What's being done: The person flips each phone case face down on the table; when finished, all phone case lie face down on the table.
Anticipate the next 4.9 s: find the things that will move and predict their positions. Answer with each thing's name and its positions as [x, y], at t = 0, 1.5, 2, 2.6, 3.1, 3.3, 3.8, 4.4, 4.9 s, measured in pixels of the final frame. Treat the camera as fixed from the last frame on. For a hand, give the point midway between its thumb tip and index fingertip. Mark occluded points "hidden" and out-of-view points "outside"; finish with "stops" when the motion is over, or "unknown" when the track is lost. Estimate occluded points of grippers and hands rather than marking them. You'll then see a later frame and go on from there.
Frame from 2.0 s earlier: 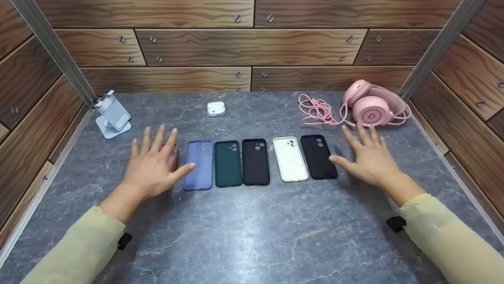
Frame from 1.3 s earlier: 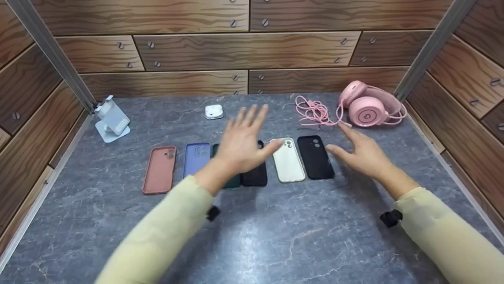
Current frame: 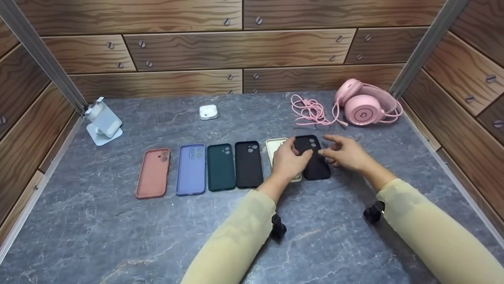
left hand: [308, 147] [309, 154] [310, 153] [311, 151] [312, 148] [313, 150] [313, 151] [318, 149] [318, 151]

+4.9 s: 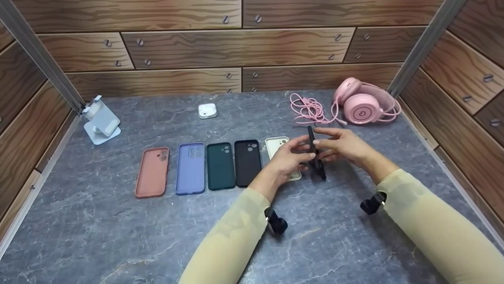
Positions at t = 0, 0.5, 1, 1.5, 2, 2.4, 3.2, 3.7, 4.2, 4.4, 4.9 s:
right hand: [320, 140] [320, 140] [323, 139] [329, 136] [332, 132] [332, 134] [332, 143] [329, 145] stops

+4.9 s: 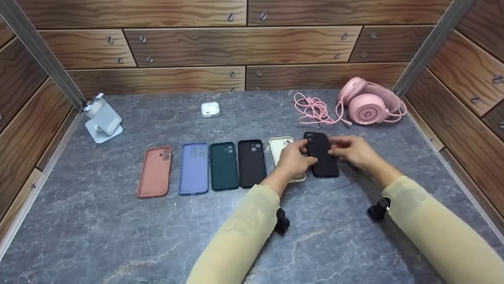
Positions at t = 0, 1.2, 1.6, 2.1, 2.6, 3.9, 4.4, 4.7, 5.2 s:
left hand: [317, 153] [285, 145] [282, 151] [282, 154] [284, 158] [284, 158] [286, 154] [291, 150] [294, 149]
right hand: [333, 150] [332, 148] [315, 150] [305, 153] [302, 157] [302, 159] [302, 159] [302, 159] [300, 150]

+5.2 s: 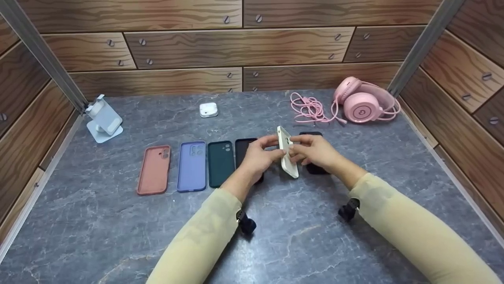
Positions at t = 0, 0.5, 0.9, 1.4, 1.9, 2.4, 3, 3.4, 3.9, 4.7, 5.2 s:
right hand: [296, 148] [298, 142] [297, 142] [300, 142] [302, 139] [302, 138] [301, 141] [301, 142] [301, 142] [301, 146] [301, 147]

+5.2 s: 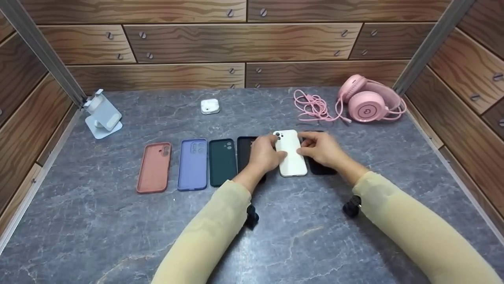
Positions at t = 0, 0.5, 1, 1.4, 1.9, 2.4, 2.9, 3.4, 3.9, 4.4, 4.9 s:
left hand: [288, 148] [288, 148] [278, 139] [257, 145] [255, 152] [252, 155] [250, 156] [249, 154] [251, 148] stops
right hand: [304, 146] [305, 146] [306, 142] [292, 145] [270, 152] [266, 156] stops

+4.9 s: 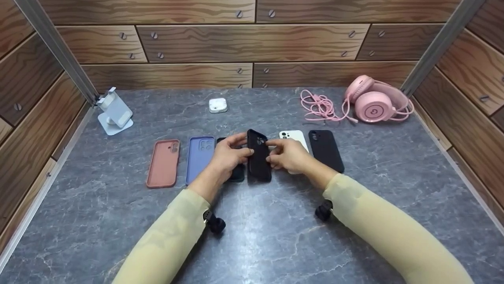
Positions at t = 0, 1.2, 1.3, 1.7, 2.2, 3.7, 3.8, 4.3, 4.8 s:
black phone case with square camera cutout: [259, 155] [262, 156] [263, 156] [262, 155] [263, 156] [274, 155] [274, 155] [270, 148] [264, 148]
left hand: [258, 146] [261, 146] [262, 146] [263, 145] [265, 146] [278, 150] [278, 149] [270, 145] [264, 143]
right hand: [274, 155] [269, 146] [269, 145] [268, 144] [267, 144] [285, 145] stops

